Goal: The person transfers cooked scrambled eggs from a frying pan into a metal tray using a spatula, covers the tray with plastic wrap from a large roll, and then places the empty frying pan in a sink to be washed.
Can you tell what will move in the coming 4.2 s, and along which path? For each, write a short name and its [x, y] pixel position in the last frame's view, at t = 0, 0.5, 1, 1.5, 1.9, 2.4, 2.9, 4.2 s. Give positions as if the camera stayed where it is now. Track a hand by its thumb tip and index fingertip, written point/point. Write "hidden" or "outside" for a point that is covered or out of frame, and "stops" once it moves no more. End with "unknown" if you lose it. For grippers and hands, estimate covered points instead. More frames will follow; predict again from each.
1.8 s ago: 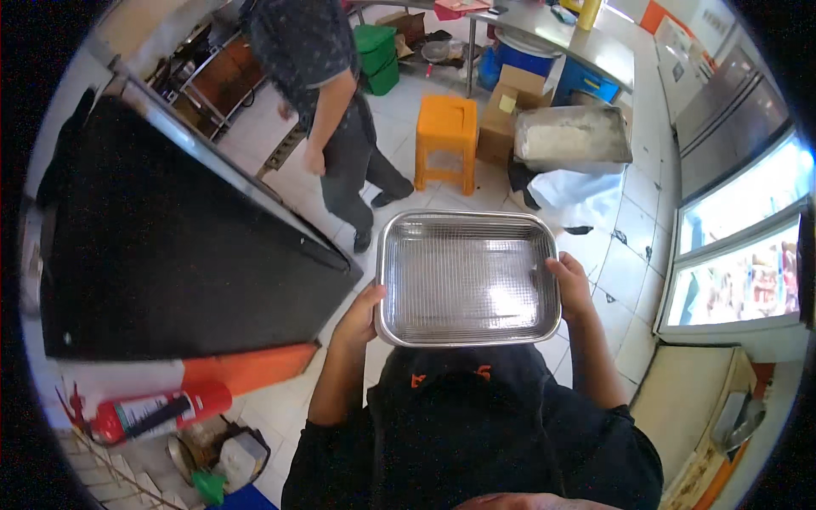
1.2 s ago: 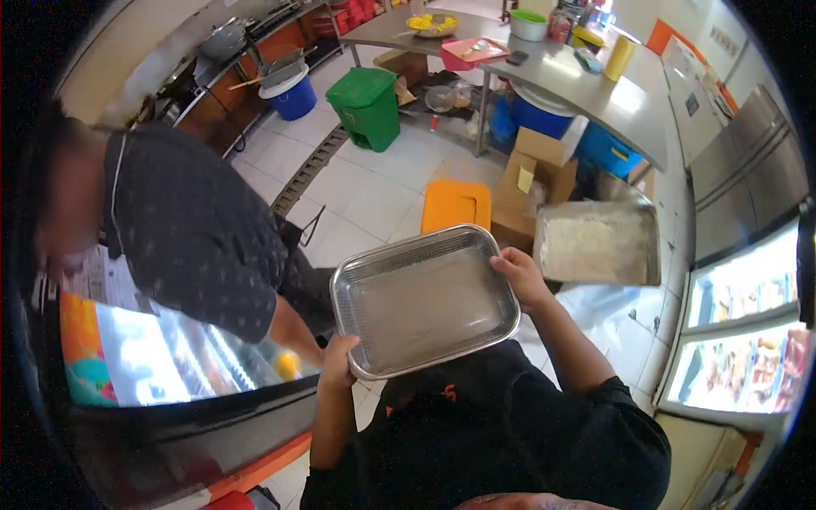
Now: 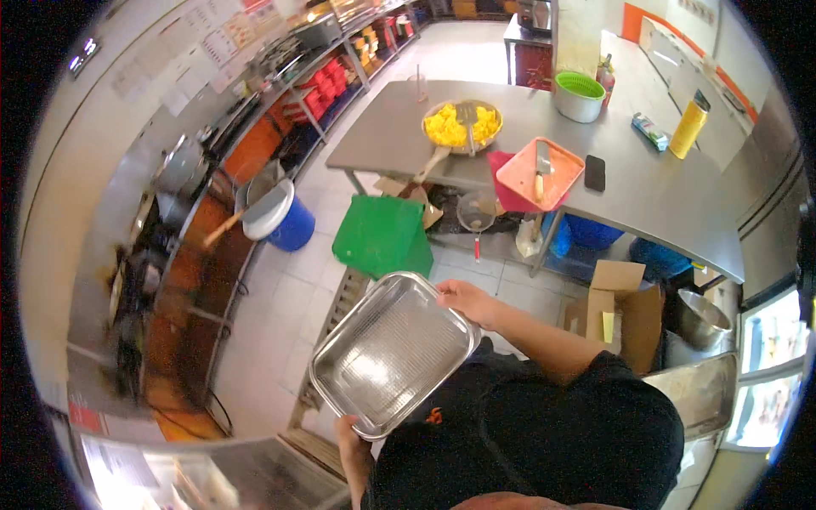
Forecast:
rectangular metal tray: [394, 354] [359, 210] [390, 167] [416, 157] [431, 126] stops
beige frying pan: [462, 127] [456, 121] [470, 130] [488, 126] [488, 123] [490, 121] [487, 118] [472, 130]
grey slotted spatula: [468, 124] [468, 124] [479, 128] [498, 123] [498, 120] [499, 116] [473, 112] [405, 134]
scrambled eggs: [460, 126] [454, 122] [466, 130] [484, 126] [485, 123] [490, 120] [485, 117] [464, 131]
left hand: [355, 418]/[357, 401] [335, 258]/[339, 246] [379, 202]/[379, 195] [413, 190]/[421, 193] [458, 162]/[456, 166] [514, 152]/[503, 139] [457, 139]/[457, 141] [404, 174]/[406, 172]
right hand: [436, 298]/[433, 298] [424, 173]/[424, 180] [468, 188]/[469, 191] [495, 175]/[494, 180] [493, 181]/[491, 182] [472, 180]/[475, 180] [482, 165]/[482, 166] [495, 147]/[502, 147]

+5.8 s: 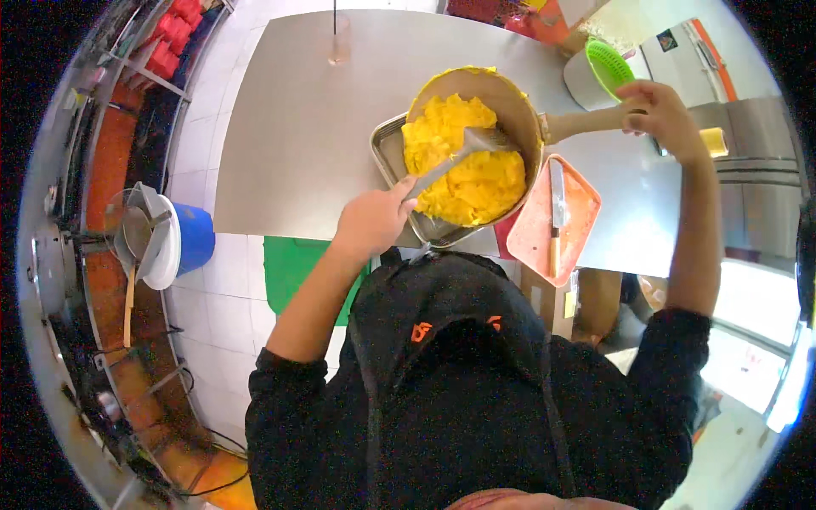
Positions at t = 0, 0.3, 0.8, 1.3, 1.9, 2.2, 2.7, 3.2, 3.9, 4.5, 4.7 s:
beige frying pan: [474, 147] [470, 150] [462, 148] [446, 149] [444, 145] [442, 145] [442, 144] [429, 144] [423, 142] [443, 138] [445, 138]
grey slotted spatula: [449, 163] [455, 166] [441, 168] [430, 171] [428, 161] [442, 162] [442, 172] [437, 172] [429, 171] [418, 143] [416, 135]
scrambled eggs: [462, 159] [453, 162] [451, 164] [438, 167] [433, 166] [432, 161] [430, 164] [424, 166] [419, 167] [428, 166] [432, 167]
left hand: [411, 203]/[408, 180] [421, 201]/[419, 183] [405, 206]/[396, 197] [399, 207]/[383, 213] [392, 194]/[377, 196] [407, 177]/[391, 179] [410, 189]/[395, 191] [406, 193]/[393, 197] [399, 193]/[383, 198] [379, 178]/[365, 175] [381, 169]/[374, 156]
right hand: [631, 123]/[619, 96] [636, 116]/[627, 121] [613, 93]/[611, 115] [592, 82]/[590, 105] [586, 51]/[585, 66] [570, 30]/[575, 48] [580, 40]/[569, 58] [559, 44]/[551, 55] [542, 37]/[542, 56] [551, 27]/[550, 42] [555, 26]/[552, 45]

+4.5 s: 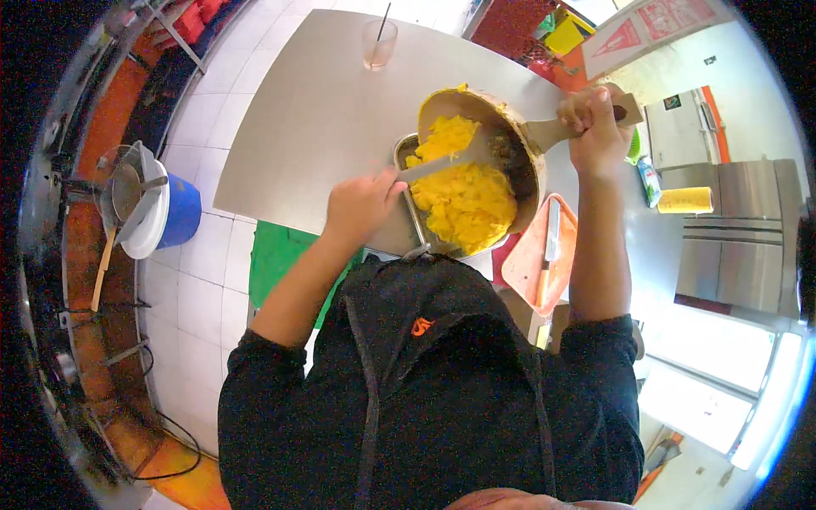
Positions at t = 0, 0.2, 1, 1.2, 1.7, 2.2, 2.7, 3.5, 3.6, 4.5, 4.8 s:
beige frying pan: [482, 163] [484, 163] [479, 161] [481, 159] [490, 147] [487, 148] [489, 146] [511, 144] [514, 144] [534, 147] [543, 147]
grey slotted spatula: [446, 162] [443, 153] [447, 169] [446, 168] [433, 172] [414, 177] [399, 181] [394, 188] [394, 187] [436, 198] [433, 220]
scrambled eggs: [460, 185] [464, 187] [452, 195] [446, 194] [438, 193] [438, 188] [444, 184] [459, 180] [463, 180] [493, 176] [487, 178]
left hand: [402, 187]/[388, 181] [404, 179]/[398, 165] [412, 199]/[404, 184] [412, 200]/[404, 184] [399, 202]/[393, 187] [371, 210]/[369, 194] [359, 211]/[358, 195] [351, 223]/[349, 204] [350, 223]/[348, 204] [371, 225]/[374, 202] [386, 243]/[389, 222]
right hand: [600, 88]/[594, 100] [603, 89]/[596, 104] [593, 99]/[585, 115] [593, 100]/[585, 118] [616, 111]/[596, 119] [640, 148]/[604, 145] [649, 153]/[607, 146] [688, 201]/[645, 173] [702, 211]/[647, 178] [646, 220]/[620, 198] [656, 222]/[624, 195]

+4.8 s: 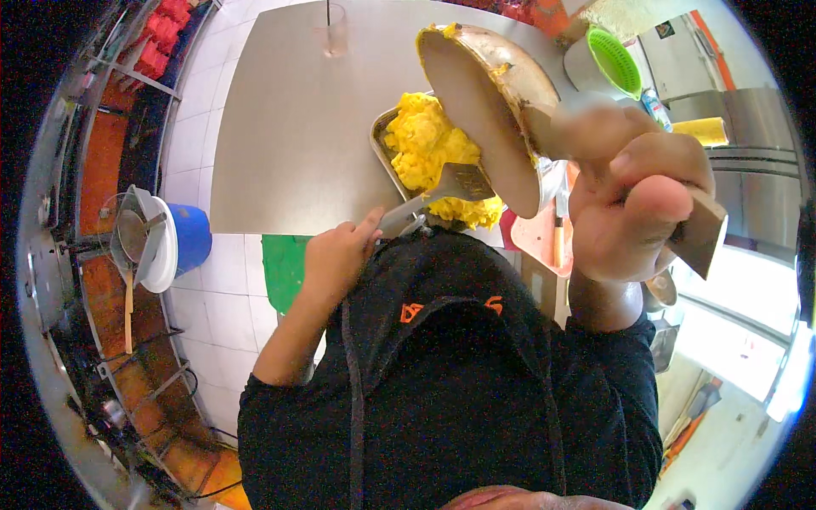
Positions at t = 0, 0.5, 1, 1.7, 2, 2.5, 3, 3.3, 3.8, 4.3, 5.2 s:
beige frying pan: [488, 116] [480, 114] [472, 109] [478, 109] [465, 112] [478, 117] [499, 115] [490, 117] [484, 118] [499, 111] [517, 145]
grey slotted spatula: [423, 200] [412, 202] [406, 199] [400, 170] [399, 175] [395, 184] [375, 174] [424, 181] [417, 190] [373, 175] [368, 142]
scrambled eggs: [441, 162] [437, 159] [434, 154] [439, 158] [431, 160] [432, 164] [460, 161] [449, 165] [445, 161] [464, 157] [460, 178]
left hand: [378, 234]/[377, 211] [368, 239]/[367, 220] [360, 237]/[359, 218] [363, 212]/[361, 190] [364, 221]/[361, 199] [359, 227]/[356, 207] [333, 231]/[329, 206] [381, 215]/[382, 191] [381, 231]/[381, 207] [339, 237]/[335, 215] [352, 180]/[346, 162]
right hand: [666, 208]/[619, 162] [661, 237]/[614, 170] [647, 313]/[610, 219] [606, 302]/[589, 224] [634, 326]/[602, 234] [716, 302]/[664, 225] [661, 302]/[632, 228] [646, 337]/[614, 246] [660, 325]/[624, 241] [603, 326]/[590, 251] [614, 337]/[597, 265]

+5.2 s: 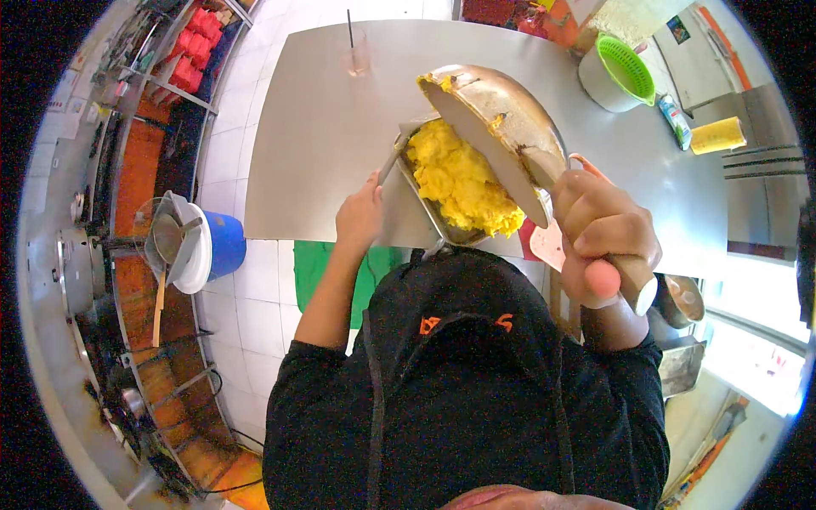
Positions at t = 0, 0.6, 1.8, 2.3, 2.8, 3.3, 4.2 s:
beige frying pan: [493, 138] [491, 146] [505, 140] [507, 140] [507, 140] [506, 132] [605, 122]
grey slotted spatula: [394, 156] [401, 170] [441, 230] [434, 236] [430, 241] stops
left hand: [379, 190]/[374, 174] [392, 221]/[382, 202] [401, 269]/[411, 246] [394, 277]/[402, 255] stops
right hand: [598, 311]/[581, 244] [579, 309]/[568, 239] [640, 203]/[602, 162] [667, 187]/[616, 151] [692, 134]/[637, 115] [678, 122]/[622, 99] [771, 165]/[745, 158]

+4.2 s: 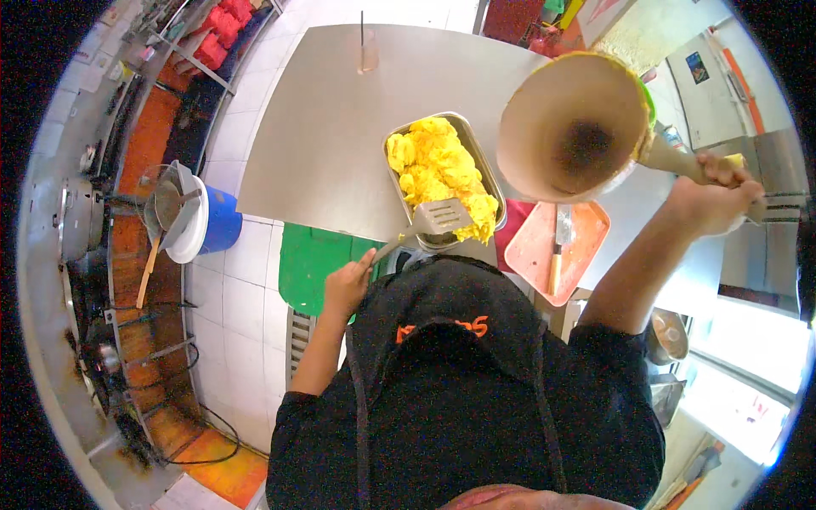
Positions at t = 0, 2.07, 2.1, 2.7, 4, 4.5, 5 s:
beige frying pan: [576, 127] [505, 90] stops
grey slotted spatula: [407, 233] [514, 157] [518, 163] [495, 211] [480, 171] [455, 135] [464, 129]
left hand: [369, 271]/[374, 250] [444, 238]/[445, 234] [435, 239]/[432, 238] [413, 231]/[416, 230] [415, 233]/[421, 233] [392, 224]/[397, 216] [393, 221]/[399, 214]
right hand: [760, 182]/[733, 176] [512, 209]/[501, 205] [526, 211]/[516, 208] [524, 219]/[524, 216] [507, 183]/[516, 189] [477, 133]/[486, 136] [492, 134]/[493, 135]

